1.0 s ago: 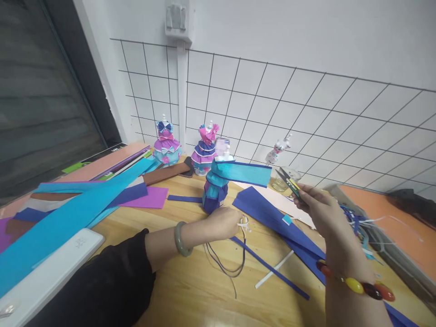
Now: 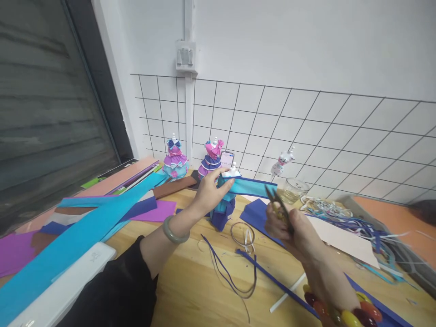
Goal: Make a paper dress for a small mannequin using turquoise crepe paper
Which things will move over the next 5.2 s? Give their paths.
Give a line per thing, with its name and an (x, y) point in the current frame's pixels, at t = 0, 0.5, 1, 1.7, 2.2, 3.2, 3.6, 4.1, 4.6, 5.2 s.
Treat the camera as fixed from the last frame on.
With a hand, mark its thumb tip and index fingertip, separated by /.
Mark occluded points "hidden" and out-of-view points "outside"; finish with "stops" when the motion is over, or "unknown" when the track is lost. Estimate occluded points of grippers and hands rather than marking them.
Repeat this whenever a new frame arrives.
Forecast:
small mannequin in turquoise and navy paper dress: (223, 202) (220, 205) (223, 230) (222, 242) (222, 245) (236, 233) (241, 227) (235, 213) (232, 219) (232, 218)
thread snips with black blades: (279, 209) (244, 220) (248, 225) (250, 224) (247, 237) (252, 224) (253, 225) (270, 211) (319, 203) (306, 252)
turquoise crepe paper strip with navy edges: (252, 188) (245, 180) (244, 181) (244, 194) (248, 198) (260, 187) (269, 187) (259, 179) (271, 199) (256, 216)
left hand: (233, 181)/(231, 170) (226, 176)/(226, 171) (224, 178)/(219, 181) (230, 190)/(221, 195) (232, 192)/(225, 198) (235, 183)/(233, 182) (239, 183)/(237, 177) (233, 178)/(230, 170) (244, 192)/(244, 185) (237, 191)/(238, 180)
right hand: (291, 210)/(274, 219) (250, 222)/(241, 226) (243, 210)/(239, 222) (245, 204)/(238, 220) (235, 212)/(233, 226) (248, 209)/(242, 221) (248, 215)/(247, 230) (270, 204)/(262, 211) (292, 196)/(290, 196) (271, 230)/(263, 231)

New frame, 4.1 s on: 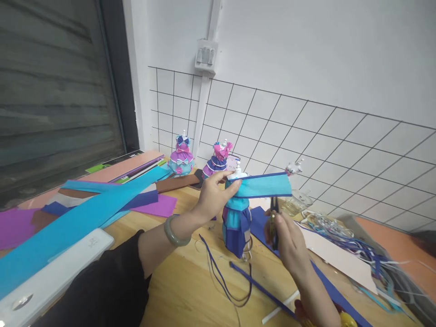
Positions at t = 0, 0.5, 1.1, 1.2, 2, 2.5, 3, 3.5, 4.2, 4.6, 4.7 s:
small mannequin in turquoise and navy paper dress: (236, 218) (235, 223) (236, 222) (236, 222) (234, 225) (230, 212) (235, 228) (238, 256) (235, 263) (232, 268) (232, 268)
thread snips with black blades: (275, 221) (326, 219) (314, 268) (296, 266) (352, 244) (271, 213) (260, 206) (252, 208) (259, 215) (255, 217) (254, 218)
turquoise crepe paper strip with navy edges: (264, 186) (276, 208) (262, 223) (261, 223) (271, 220) (256, 190) (246, 166) (251, 177) (248, 176) (249, 182) (250, 182)
left hand: (240, 183)/(238, 174) (251, 197)/(251, 191) (244, 196)/(246, 185) (244, 196)/(246, 185) (243, 202)/(250, 204) (232, 182)/(237, 182) (229, 177)/(230, 176) (240, 191)/(244, 189) (242, 193)/(245, 193) (246, 197)/(249, 199) (247, 197)/(249, 199)
right hand: (275, 213)/(265, 219) (299, 208)/(295, 208) (277, 240)/(270, 239) (269, 244)/(262, 242) (294, 226)/(294, 226) (276, 205)/(261, 213) (264, 215)/(255, 211) (258, 216)/(250, 214) (259, 222)/(256, 213) (254, 224)/(252, 211) (253, 225)/(251, 211)

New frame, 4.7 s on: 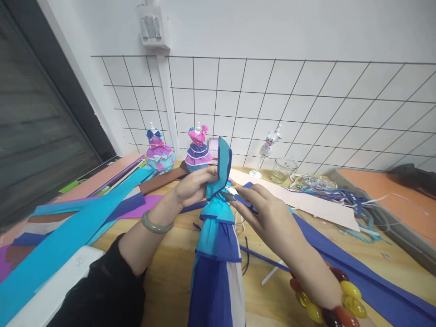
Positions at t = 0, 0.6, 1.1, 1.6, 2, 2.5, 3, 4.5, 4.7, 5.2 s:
small mannequin in turquoise and navy paper dress: (218, 250) (222, 246) (224, 243) (237, 231) (233, 218) (235, 217) (238, 219) (239, 221) stops
thread snips with black blades: (236, 196) (233, 198) (238, 200) (238, 197) (243, 197) (248, 196) (245, 197) (244, 194) stops
turquoise crepe paper strip with navy edges: (224, 162) (227, 163) (240, 168) (243, 160) (240, 159) (239, 160) (244, 163) (239, 167) (243, 167) (239, 167)
left hand: (224, 178)/(226, 179) (223, 178)/(226, 178) (223, 178)/(226, 176) (220, 173)/(224, 169) (219, 174)/(224, 162) (220, 175)/(224, 160) (225, 181)/(229, 161) (227, 184)/(230, 161) (228, 186)/(233, 162) (229, 187)/(234, 162)
right hand: (235, 203)/(233, 190) (236, 207)/(233, 196) (239, 206)/(235, 197) (241, 201)/(238, 202) (246, 197)/(239, 197) (249, 195)/(242, 194) (246, 198)/(244, 207) (247, 197)/(251, 214) (247, 198)/(256, 218) (248, 198)/(253, 216)

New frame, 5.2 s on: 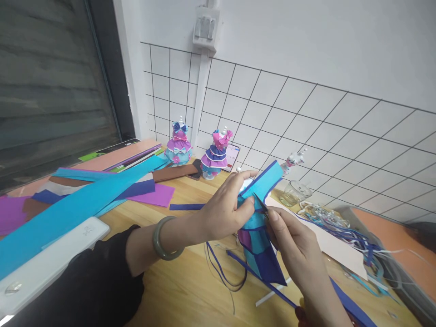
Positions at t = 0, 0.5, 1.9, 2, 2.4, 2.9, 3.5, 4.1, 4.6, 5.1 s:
small mannequin in turquoise and navy paper dress: (258, 238) (257, 237) (243, 225) (243, 229) (243, 238) (242, 234) stops
thread snips with black blades: (264, 208) (265, 209) (295, 203) (320, 198) (320, 198) (325, 200) (332, 204) (268, 212) hidden hidden
turquoise crepe paper strip with navy edges: (266, 182) (275, 182) (266, 182) (265, 189) (274, 202) (283, 208) (284, 198) (277, 187) (274, 183) (279, 185)
left hand: (252, 198)/(262, 176) (251, 193)/(263, 176) (245, 184)/(257, 169) (248, 190)/(263, 176) (252, 201)/(276, 190) (243, 197)/(272, 184) (247, 193)/(252, 198) (247, 186)/(255, 193) (246, 184)/(252, 192) (249, 185)/(257, 192)
right hand: (269, 215)/(268, 233) (269, 215)/(269, 235) (296, 210)/(280, 212) (304, 200)/(298, 205) (301, 198)/(296, 194) unknown

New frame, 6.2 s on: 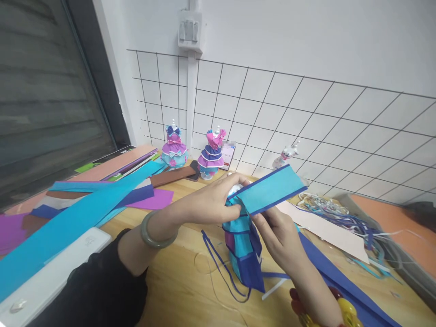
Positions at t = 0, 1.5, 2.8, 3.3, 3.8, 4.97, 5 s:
small mannequin in turquoise and navy paper dress: (243, 238) (241, 234) (242, 254) (242, 259) (246, 224) stops
thread snips with black blades: hidden (262, 202) (267, 239) stops
left hand: (242, 209)/(253, 189) (239, 203)/(250, 183) (257, 204)/(279, 191) (263, 215)/(290, 197) (259, 197)/(259, 174) (261, 206)/(259, 185) (261, 206)/(259, 185)
right hand: (251, 212)/(249, 219) (261, 205)/(259, 211) (255, 208)/(249, 197) (246, 217)/(244, 205) (262, 203)/(263, 189) (253, 207)/(261, 185) (253, 207)/(261, 185)

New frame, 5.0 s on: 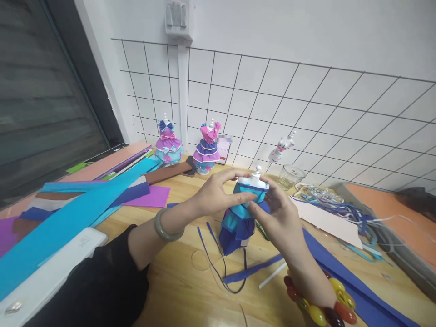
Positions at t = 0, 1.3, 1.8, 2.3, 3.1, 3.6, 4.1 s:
small mannequin in turquoise and navy paper dress: (240, 216) (240, 216) (240, 217) (242, 217) (242, 217) (251, 226) (252, 233)
left hand: (256, 199)/(254, 178) (257, 197)/(256, 178) (247, 176)/(257, 180) (240, 170)/(258, 180) (257, 203)/(258, 179) (275, 231)/(277, 191) (268, 206)/(266, 187)
right hand: (249, 200)/(256, 177) (246, 210)/(255, 174) (248, 200)/(252, 177) (249, 203)/(256, 176) (269, 201)/(273, 172) (286, 196)/(280, 195) (292, 188)/(283, 186)

